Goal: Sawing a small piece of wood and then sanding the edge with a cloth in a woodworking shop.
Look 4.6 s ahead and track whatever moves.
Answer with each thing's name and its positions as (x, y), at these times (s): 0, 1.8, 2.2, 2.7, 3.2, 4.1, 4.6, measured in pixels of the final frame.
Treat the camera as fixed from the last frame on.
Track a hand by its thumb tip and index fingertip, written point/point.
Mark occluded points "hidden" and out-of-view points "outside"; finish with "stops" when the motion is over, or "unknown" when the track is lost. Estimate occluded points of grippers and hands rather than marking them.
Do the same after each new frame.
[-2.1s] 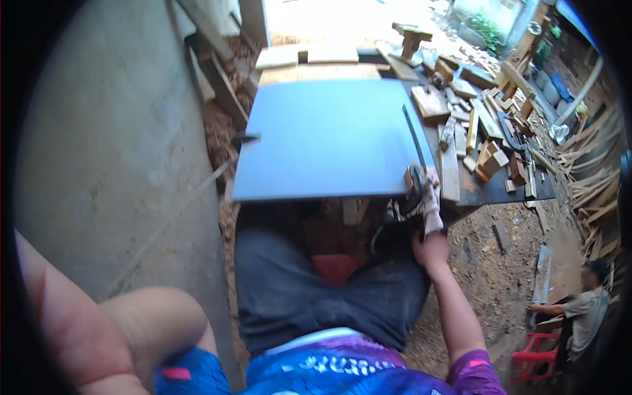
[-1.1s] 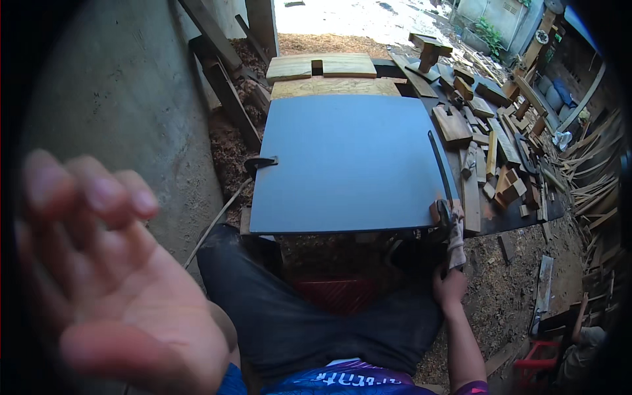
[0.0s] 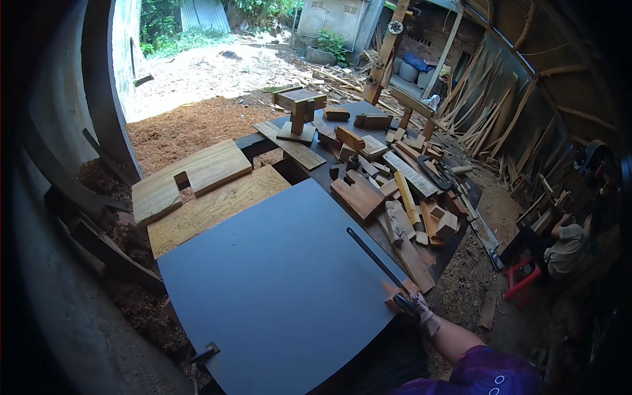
hacksaw blade with cloth-wrapped handle: (396, 280) (396, 280) (396, 280) (397, 276) (402, 287) (402, 288) (408, 292)
right hand: (393, 298)/(389, 293) (408, 292)/(409, 283) (437, 320)/(434, 306) (407, 317)/(407, 288) (420, 318)/(415, 299) (420, 320)/(416, 300) (425, 325)/(422, 306)

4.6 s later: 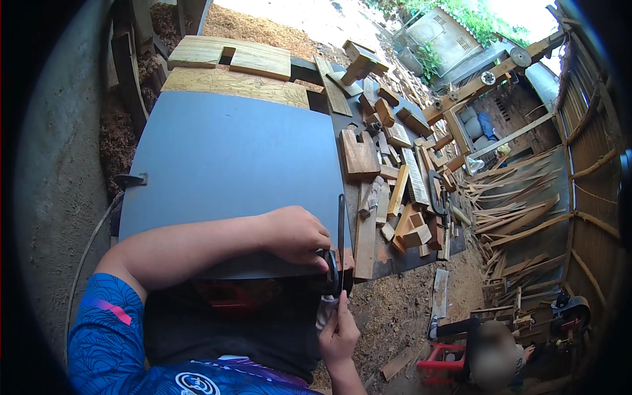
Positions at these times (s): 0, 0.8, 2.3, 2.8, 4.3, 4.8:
hacksaw blade with cloth-wrapped handle: (341, 265) (345, 238) (339, 249) (340, 254) (336, 258) (334, 267)
left hand: (320, 270)/(326, 250) (315, 267)/(317, 250) (314, 267)/(313, 254) stops
right hand: (335, 313)/(344, 289) (338, 285)/(348, 261) (330, 299)/(341, 277) (330, 302)/(344, 278) (329, 313)/(345, 283) (328, 321)/(341, 293)

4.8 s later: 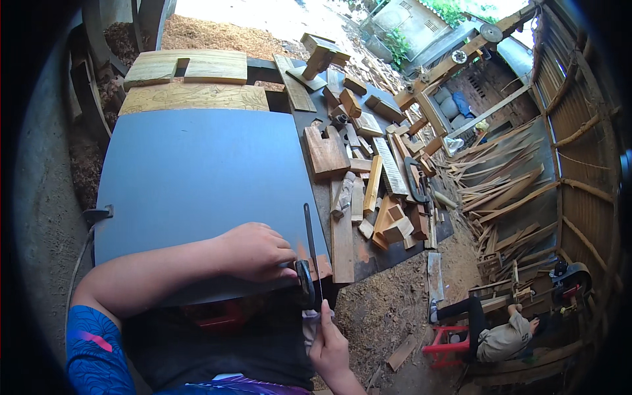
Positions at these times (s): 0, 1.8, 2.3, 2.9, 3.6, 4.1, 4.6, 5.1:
hacksaw blade with cloth-wrapped handle: (316, 271) (311, 250) (310, 248) (321, 273) (315, 260) (318, 267) (320, 273) (320, 274)
left hand: (290, 277)/(288, 261) (280, 264)/(282, 255) (279, 262)/(279, 253) (286, 265)/(279, 256) stops
right hand: (317, 327)/(325, 297) (323, 313)/(326, 275) (322, 307)/(324, 271) (328, 334)/(332, 302) (327, 317)/(329, 281) (329, 324)/(332, 292) (323, 330)/(331, 299) (322, 327)/(329, 301)

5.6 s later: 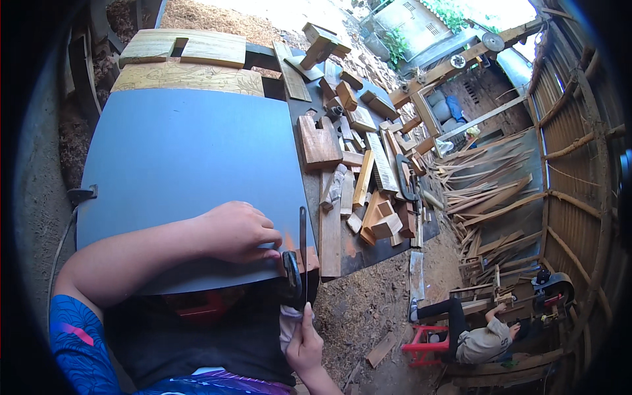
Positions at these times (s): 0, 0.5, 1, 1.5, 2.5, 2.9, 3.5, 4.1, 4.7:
hacksaw blade with cloth-wrapped handle: (304, 274) (307, 275) (306, 271) (316, 267) (314, 258) (319, 264) (317, 259) (316, 236) (312, 231)
right hand: (298, 326)/(309, 302) (295, 324)/(309, 303) (297, 319)/(308, 297) (320, 328)/(323, 297) (333, 316)/(328, 282) (328, 325)/(332, 292) (321, 318)/(328, 287) (310, 289)/(324, 258) (302, 287)/(318, 256)

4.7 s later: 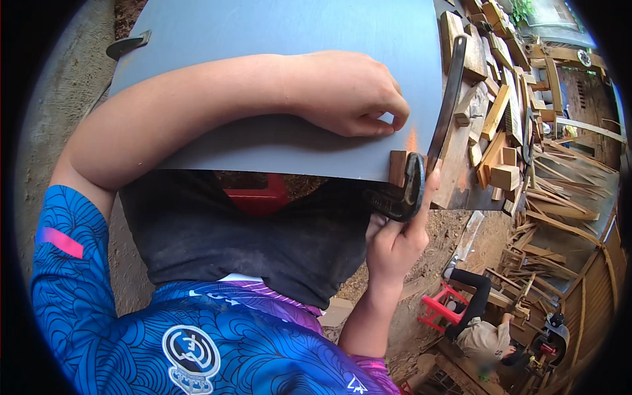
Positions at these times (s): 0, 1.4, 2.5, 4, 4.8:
hacksaw blade with cloth-wrapped handle: (437, 143) (438, 151) (442, 147) (419, 154) (409, 185)
left hand: (380, 133)/(384, 127) (389, 132)/(392, 126) (385, 131)/(392, 125) (374, 116)/(394, 117) (377, 118)/(397, 120)
right hand: (397, 205)/(434, 177) (413, 229)/(439, 187) (405, 205)/(443, 174) (377, 203)/(422, 179) (367, 252)/(397, 227)

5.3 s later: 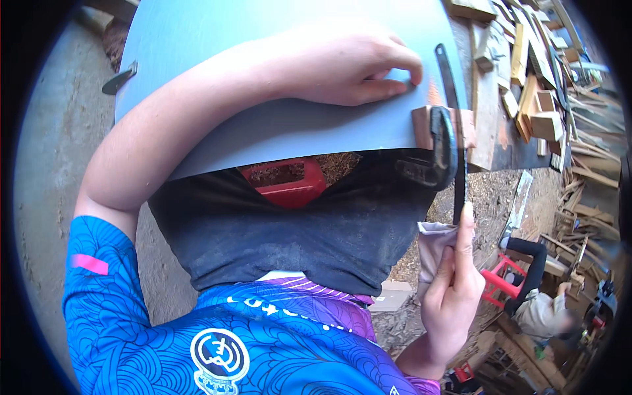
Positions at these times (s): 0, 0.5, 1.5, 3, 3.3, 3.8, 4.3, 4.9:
hacksaw blade with cloth-wrapped handle: (461, 153) (467, 133) (479, 147) (475, 137) (462, 96) (462, 94) (458, 113) (474, 141)
left hand: (397, 87)/(412, 79) (402, 79)/(388, 78) (404, 89)/(409, 80) (400, 76)/(395, 76) (394, 76)/(393, 76) (395, 89)/(394, 82) (393, 87)/(385, 79) (393, 84)/(382, 79)
right hand: (448, 245)/(466, 196) (462, 229)/(477, 178) (454, 244)/(471, 206) (458, 237)/(476, 193) (455, 203)/(473, 157) (448, 203)/(468, 159) (451, 210)/(472, 158) (454, 246)/(470, 203)

